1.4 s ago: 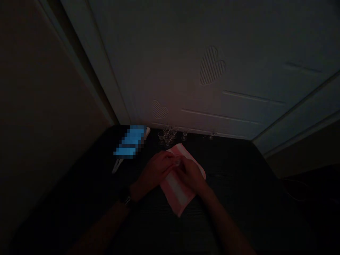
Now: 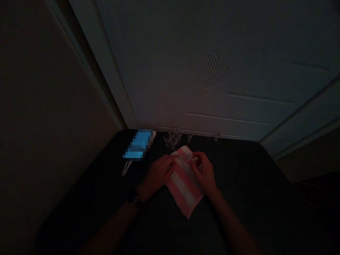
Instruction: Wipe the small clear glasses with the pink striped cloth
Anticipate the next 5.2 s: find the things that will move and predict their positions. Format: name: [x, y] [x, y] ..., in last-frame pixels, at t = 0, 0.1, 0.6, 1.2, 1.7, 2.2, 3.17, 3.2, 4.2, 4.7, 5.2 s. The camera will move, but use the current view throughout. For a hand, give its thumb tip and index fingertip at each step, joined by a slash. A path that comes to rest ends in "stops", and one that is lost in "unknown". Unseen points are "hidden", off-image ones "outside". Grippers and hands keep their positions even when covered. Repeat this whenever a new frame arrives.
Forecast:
left hand: [175, 164]/[180, 158] [176, 166]/[181, 163] [181, 174]/[186, 172] [182, 175]/[189, 170] [182, 174]/[190, 168] [181, 171]/[185, 170] [180, 165]/[185, 161] [179, 165]/[186, 161] [174, 165]/[181, 164] [177, 174]/[191, 168] [179, 174]/[188, 168]
right hand: [194, 161]/[193, 156] [194, 162]/[193, 155] [188, 166]/[188, 154] [191, 165]/[188, 155] [193, 162]/[189, 156] [193, 164]/[186, 158] [187, 167]/[186, 159] [187, 167]/[187, 157] [194, 168]/[185, 162] [196, 164]/[188, 159] [198, 159]/[197, 161]

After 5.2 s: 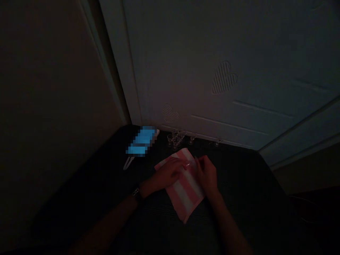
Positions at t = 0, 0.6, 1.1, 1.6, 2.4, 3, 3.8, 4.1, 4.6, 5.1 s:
small clear glass: [190, 164] [185, 168] [181, 166] [186, 164] [188, 163] [184, 165] [184, 164] [183, 167] [189, 162] [190, 165]
pink striped cloth: [183, 185] [182, 186] [183, 187] [182, 185] [182, 186] [182, 189] [182, 190] [182, 194] [182, 193] [183, 188]
left hand: [180, 173]/[189, 168] [186, 173]/[190, 164] [179, 159]/[182, 162] [182, 169]/[187, 164] [184, 174]/[188, 172] [183, 165]/[184, 166] [182, 165]/[188, 160] [180, 163]/[185, 160] [179, 167]/[183, 167] [177, 167]/[184, 162]
right hand: [199, 160]/[198, 163] [192, 165]/[191, 167] [187, 172]/[183, 166] [187, 169]/[188, 161] [191, 163]/[190, 160] [189, 169]/[184, 163] [187, 169]/[186, 165] [185, 170]/[186, 168] [194, 164]/[195, 158] [189, 169]/[185, 159]

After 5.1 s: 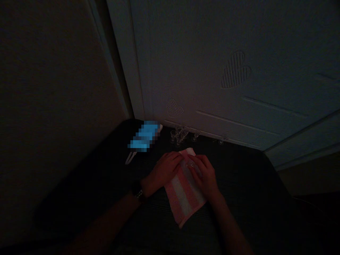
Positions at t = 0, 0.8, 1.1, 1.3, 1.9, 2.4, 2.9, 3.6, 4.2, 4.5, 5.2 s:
small clear glass: [192, 164] [184, 164] [190, 162] [184, 163] [185, 162] [187, 161] [183, 163] [185, 162] [182, 159] [182, 159] [184, 161]
left hand: [179, 166]/[186, 161] [182, 169]/[186, 163] [181, 163]/[183, 162] [181, 164]/[185, 160] [183, 167]/[189, 163] [183, 165]/[186, 158] [186, 168]/[187, 158] [183, 165]/[187, 162] [181, 160]/[180, 158] [180, 160]/[179, 158] [181, 165]/[186, 161]

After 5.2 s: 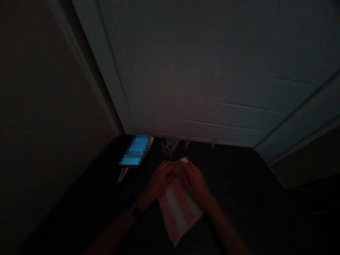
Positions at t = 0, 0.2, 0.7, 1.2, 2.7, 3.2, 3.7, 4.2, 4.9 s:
small clear glass: [178, 169] [182, 171] [184, 166] [184, 167] [182, 167] [184, 168] [185, 167] [185, 168] [182, 170]
left hand: [176, 174]/[181, 169] [180, 179]/[185, 172] [175, 175]/[180, 170] [174, 175]/[180, 170] [177, 175]/[181, 172] [178, 177]/[183, 172] [179, 180]/[185, 177] [178, 180]/[184, 177] [178, 174]/[183, 171]
right hand: [182, 175]/[178, 163] [184, 174]/[180, 166] [187, 172]/[183, 165] [185, 174]/[184, 160] [189, 171]/[189, 159] [184, 174]/[184, 161] [185, 174]/[183, 161] [187, 169]/[187, 161] [183, 176]/[180, 169]

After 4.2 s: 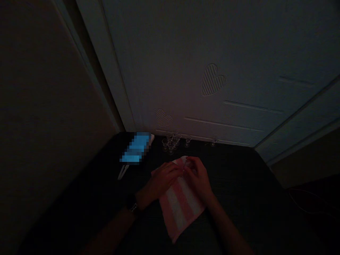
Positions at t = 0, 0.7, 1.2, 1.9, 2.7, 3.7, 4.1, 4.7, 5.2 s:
pink striped cloth: [178, 198] [179, 197] [179, 198] [182, 193] [182, 189] stops
left hand: [178, 178]/[184, 175] [178, 172]/[183, 169] [177, 170]/[183, 162] [174, 172]/[185, 165] [173, 169]/[174, 159] [172, 166]/[175, 160] [175, 167]/[176, 161] [175, 167]/[177, 161] [173, 169]/[179, 165]
right hand: [187, 167]/[187, 159] [184, 174]/[181, 167] [183, 173]/[180, 166] [184, 172]/[183, 168] [188, 170]/[186, 165] [185, 172]/[183, 168] [184, 171]/[185, 168] [187, 168]/[188, 168] [185, 171]/[183, 166]

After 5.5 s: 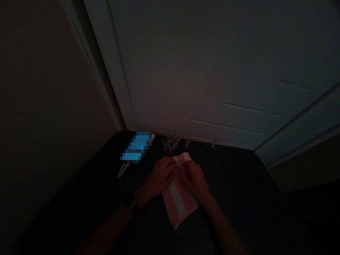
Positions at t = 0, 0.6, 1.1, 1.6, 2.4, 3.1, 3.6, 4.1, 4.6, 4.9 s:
left hand: [173, 173]/[181, 168] [175, 175]/[181, 171] [173, 169]/[177, 169] [175, 172]/[179, 169] [172, 171]/[176, 165] [168, 164]/[171, 158] [169, 166]/[173, 157] [171, 166]/[176, 160] [170, 164]/[176, 161] [173, 166]/[177, 161]

